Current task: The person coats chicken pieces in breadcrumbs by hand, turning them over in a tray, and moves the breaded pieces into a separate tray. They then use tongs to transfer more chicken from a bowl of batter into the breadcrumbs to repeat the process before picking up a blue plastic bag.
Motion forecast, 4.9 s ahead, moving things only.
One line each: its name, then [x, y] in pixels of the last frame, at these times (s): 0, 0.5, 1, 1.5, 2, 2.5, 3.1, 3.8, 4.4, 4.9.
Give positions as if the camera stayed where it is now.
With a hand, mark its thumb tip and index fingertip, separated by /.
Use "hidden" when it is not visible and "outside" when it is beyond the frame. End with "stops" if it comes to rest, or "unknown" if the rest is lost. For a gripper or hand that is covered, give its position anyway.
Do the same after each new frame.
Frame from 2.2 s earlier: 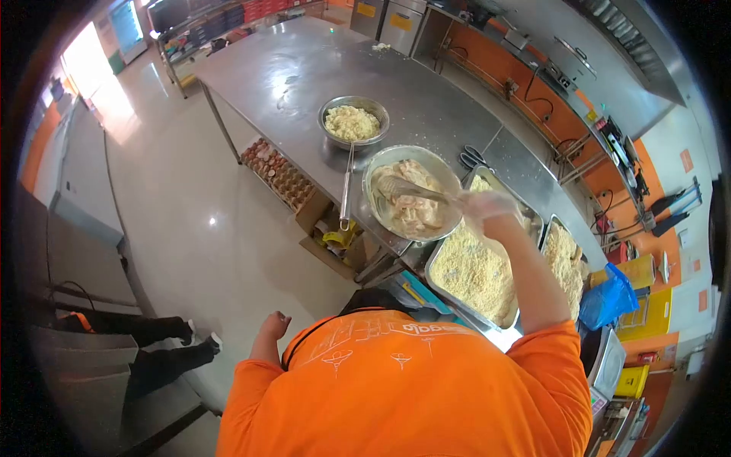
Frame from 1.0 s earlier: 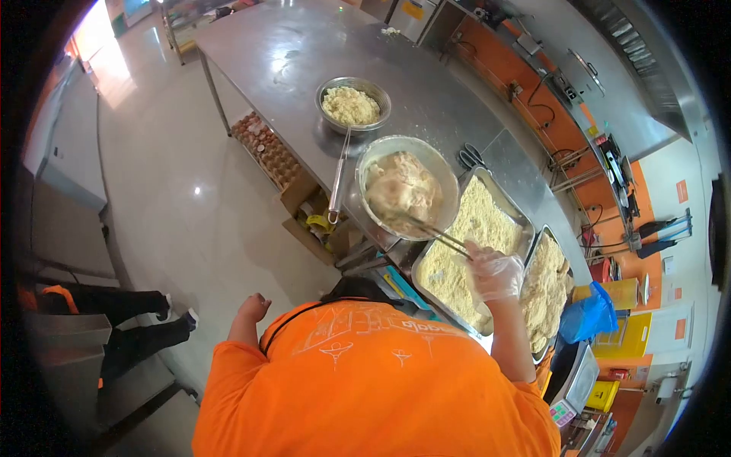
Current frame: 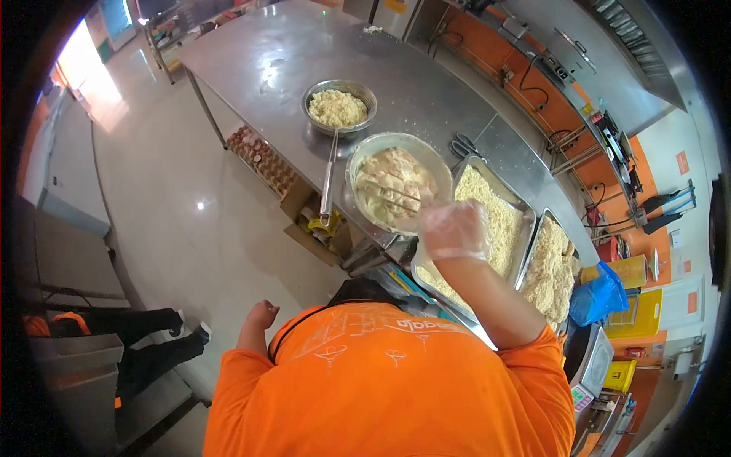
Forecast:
metal tongs: [400, 200] [425, 216] [470, 185] [465, 208] [468, 209] [519, 219] [524, 259] [497, 235] [414, 206] [431, 191]
battered chicken piece: hidden [381, 192] [426, 139] [425, 188] [426, 180] [473, 173] [486, 220] [500, 231] hidden hidden
left hand: [277, 308]/[270, 309] [278, 313]/[270, 312] [284, 302]/[277, 300] [278, 310]/[271, 310] [284, 306]/[276, 304] [286, 306]/[277, 304] [303, 287]/[294, 284] [299, 290]/[290, 288] [278, 325]/[270, 326] [286, 306]/[279, 306]
right hand: [439, 220]/[443, 222] [465, 249]/[461, 241] [491, 240]/[492, 233] [501, 238]/[503, 234] [491, 257]/[490, 249] [530, 272]/[529, 270] [541, 299]/[540, 293] [536, 267]/[538, 243] [451, 230]/[447, 211] [468, 218]/[464, 211]

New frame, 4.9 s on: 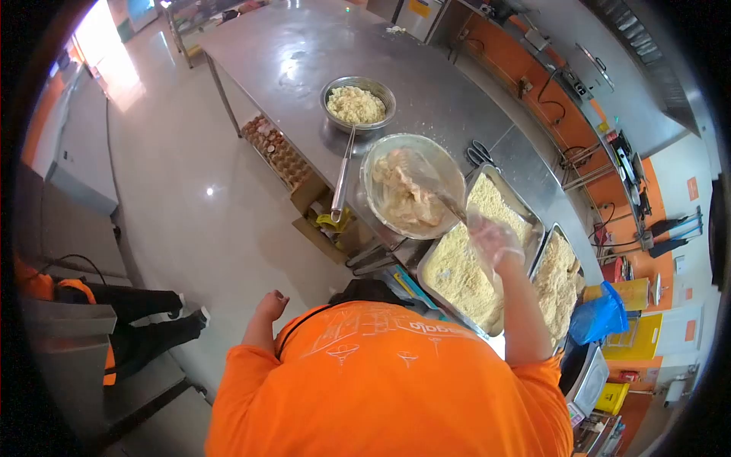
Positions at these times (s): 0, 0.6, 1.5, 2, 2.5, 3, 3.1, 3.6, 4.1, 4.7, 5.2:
metal tongs: [443, 197] [462, 217] [456, 214] [452, 204] [444, 209] [432, 199] [439, 200] [418, 214] [423, 214] [441, 215] [471, 223]
battered chicken piece: hidden hidden hidden hidden hidden hidden hidden hidden [392, 184] [386, 198] [436, 185]
right hand: [478, 226]/[475, 219] [490, 249]/[492, 245] [496, 237]/[489, 232] [492, 240]/[489, 234] [484, 234]/[482, 226] [458, 220]/[464, 230] [469, 233]/[467, 226] [475, 237]/[472, 224] [474, 235]/[468, 214] [493, 237]/[488, 232] [495, 268]/[493, 264]

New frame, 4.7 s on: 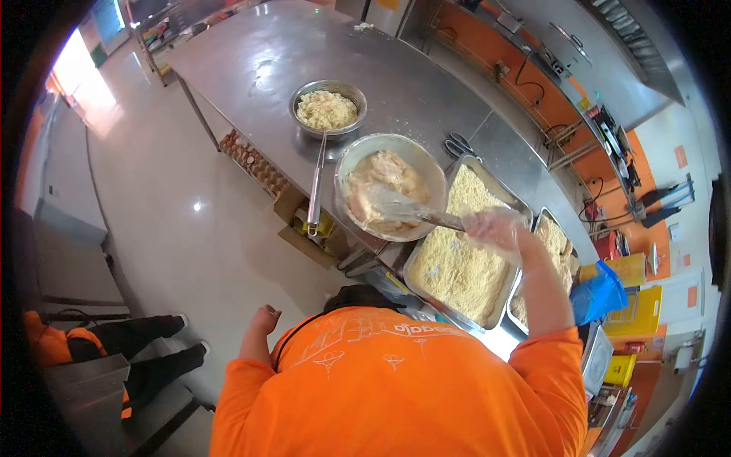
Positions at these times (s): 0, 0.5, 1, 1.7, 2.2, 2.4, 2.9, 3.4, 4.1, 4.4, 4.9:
metal tongs: [423, 214] [454, 218] [503, 246] [505, 301] [501, 241] [456, 208] [432, 178] [452, 189] stops
battered chicken piece: [363, 203] [415, 183] [458, 193] [460, 261] [471, 263] [471, 263] [471, 263] [471, 263] [471, 263] hidden hidden
left hand: [280, 314]/[272, 313] [279, 308]/[271, 307] [280, 310]/[273, 308] [307, 293]/[300, 289] [290, 298]/[281, 296] [284, 301]/[275, 299] [272, 327]/[263, 328] [288, 304]/[280, 304] [303, 308]/[294, 308] [294, 316]/[285, 317] [294, 299]/[285, 299]
right hand: [477, 233]/[472, 228] [483, 262]/[480, 258] [518, 297]/[518, 296] [528, 341]/[524, 343] [536, 290]/[542, 270] [519, 237]/[513, 217] [476, 182]/[480, 185] [525, 211]/[529, 200] [454, 203]/[449, 199] [465, 243]/[473, 246] [495, 259]/[478, 253]

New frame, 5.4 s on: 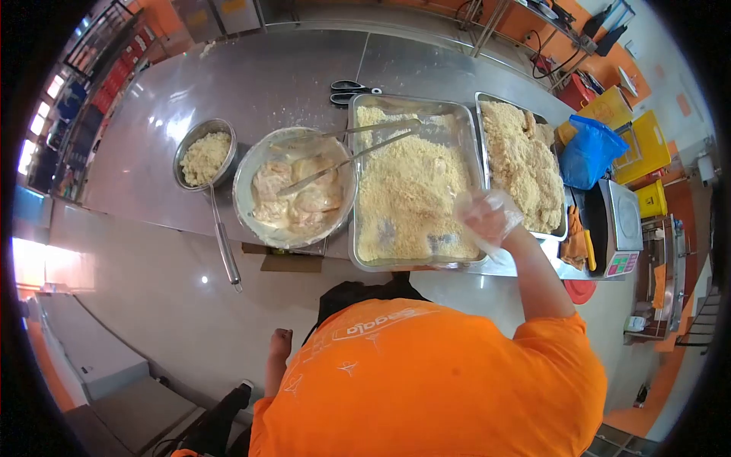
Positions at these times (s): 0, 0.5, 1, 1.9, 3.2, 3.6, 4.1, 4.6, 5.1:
blue plastic bag: [589, 153] [589, 153] [589, 153] [589, 153] [589, 153] [589, 153] [589, 153] [595, 157] [606, 166]
left hand: [290, 331]/[286, 334] [292, 329]/[286, 330] [293, 326]/[288, 328] [292, 336]/[287, 339] [291, 333]/[285, 336] [300, 326]/[296, 327] [494, 225]/[494, 202] [595, 128]/[588, 112] [616, 147]/[612, 139]
right hand: [457, 221]/[454, 204] [466, 222]/[466, 222] [446, 147]/[447, 145] [370, 225]/[377, 207] [421, 183]/[414, 159] [468, 177]/[468, 172] [623, 230]/[611, 229] [626, 298]/[623, 296] [623, 275]/[620, 274]

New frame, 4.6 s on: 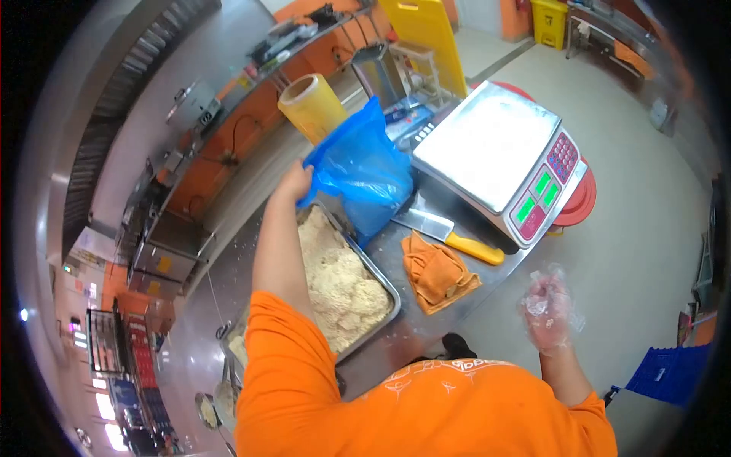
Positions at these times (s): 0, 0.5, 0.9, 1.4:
blue plastic bag: [361, 171] [372, 167] [302, 162] [189, 375]
left hand: [314, 165]/[302, 159] [348, 140]/[341, 136] [251, 129]/[255, 120] [150, 364]/[149, 349]
right hand: [558, 274]/[545, 283] [521, 251]/[508, 266] [398, 267]/[374, 252] [316, 329]/[305, 309]

